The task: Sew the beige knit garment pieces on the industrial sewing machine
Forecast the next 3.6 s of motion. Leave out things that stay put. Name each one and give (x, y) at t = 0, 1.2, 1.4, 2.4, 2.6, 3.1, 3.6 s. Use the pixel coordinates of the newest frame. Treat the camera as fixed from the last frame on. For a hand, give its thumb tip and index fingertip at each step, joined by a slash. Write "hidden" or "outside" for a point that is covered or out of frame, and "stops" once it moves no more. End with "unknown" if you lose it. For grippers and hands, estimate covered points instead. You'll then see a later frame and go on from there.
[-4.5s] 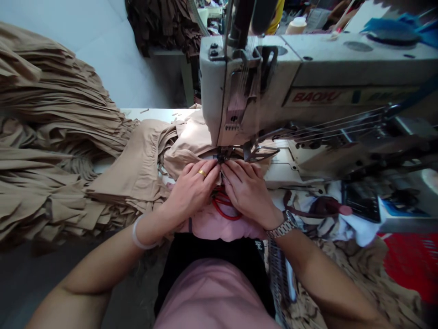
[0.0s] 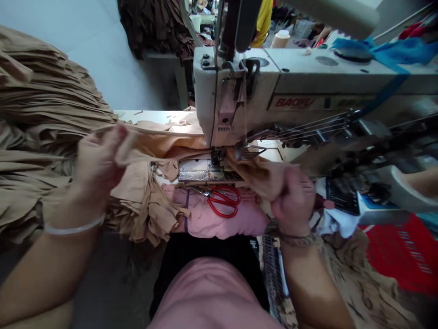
beige knit garment piece: (198, 146) (194, 157) (195, 157) (195, 157) (195, 156) (198, 158) (197, 153)
left hand: (140, 133)/(139, 139) (207, 182)/(213, 172) (207, 182)/(214, 171) (208, 181)/(215, 169) (209, 179)/(214, 167) (210, 183)/(214, 177) (214, 181)/(214, 167)
right hand: (281, 172)/(268, 173) (222, 182)/(216, 169) (225, 179)/(217, 167) (221, 184)/(215, 170) (219, 181)/(215, 167) (221, 182)/(215, 177) (220, 171)/(215, 166)

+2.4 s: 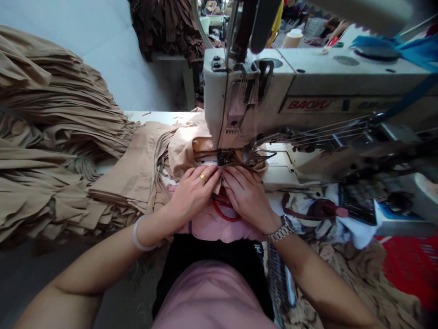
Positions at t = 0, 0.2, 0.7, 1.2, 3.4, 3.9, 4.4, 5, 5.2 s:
beige knit garment piece: hidden hidden hidden hidden (200, 143) (210, 150) (212, 153) (206, 161) (206, 160)
left hand: (213, 183)/(221, 171) (214, 181)/(220, 169) (215, 185)/(220, 179) (220, 183)/(220, 169) (173, 160)/(191, 150) (158, 148)/(162, 143) (115, 150)/(130, 140) (207, 188)/(216, 181) (209, 187)/(219, 174)
right hand: (227, 187)/(221, 173) (225, 184)/(221, 169) (227, 185)/(221, 179) (226, 173)/(221, 168) (284, 173)/(273, 172) (281, 194)/(283, 186) (340, 178)/(305, 172) (246, 188)/(235, 175) (235, 191)/(226, 177)

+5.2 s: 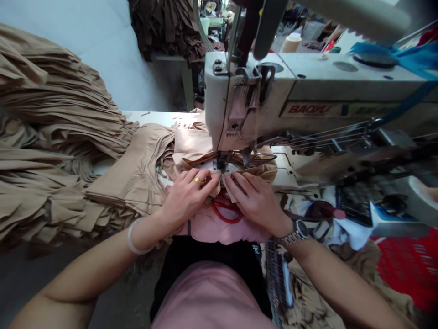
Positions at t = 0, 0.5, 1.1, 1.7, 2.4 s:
left hand: (208, 189)/(219, 176) (212, 188)/(218, 177) (211, 188)/(219, 175) (215, 187)/(220, 177) (218, 182)/(219, 172)
right hand: (234, 193)/(226, 179) (227, 192)/(221, 176) (227, 193)/(220, 177) (226, 188)/(221, 173) (228, 181)/(220, 170)

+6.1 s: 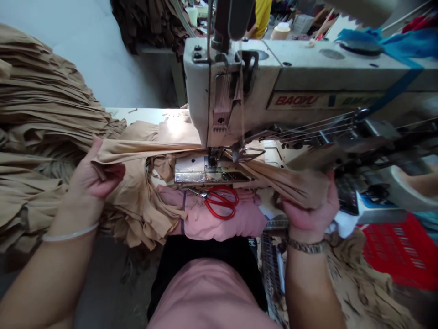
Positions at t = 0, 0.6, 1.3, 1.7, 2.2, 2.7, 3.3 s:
beige knit garment piece: (195, 149) (197, 164) (193, 157) stops
right hand: (326, 173)/(309, 171) (230, 184)/(219, 170) (218, 187)/(214, 171) (215, 188)/(211, 173) (217, 185)/(213, 168) (217, 184)/(211, 175) (219, 177)/(212, 167)

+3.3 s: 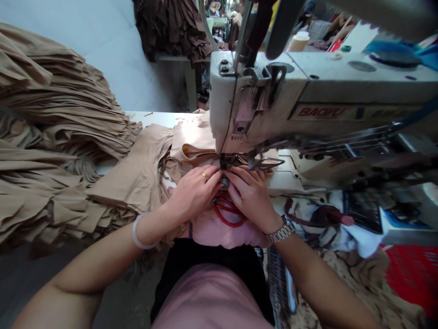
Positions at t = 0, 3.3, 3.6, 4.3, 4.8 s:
beige knit garment piece: hidden (183, 131) (205, 153) (211, 166) (208, 162)
left hand: (221, 184)/(222, 173) (112, 113)/(118, 108) (151, 169)/(150, 170) (213, 188)/(224, 182) (209, 193)/(223, 180)

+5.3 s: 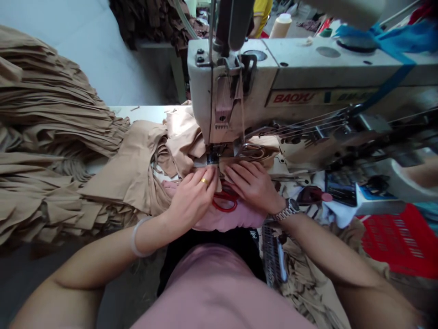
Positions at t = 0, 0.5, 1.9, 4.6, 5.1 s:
beige knit garment piece: hidden hidden hidden (187, 102) (193, 143)
left hand: (209, 186)/(217, 172) (204, 180)/(212, 166) (206, 176)/(213, 165) (175, 102)/(174, 109) (144, 149)/(135, 155)
right hand: (231, 181)/(226, 168) (225, 181)/(219, 168) (220, 176)/(214, 165) unknown

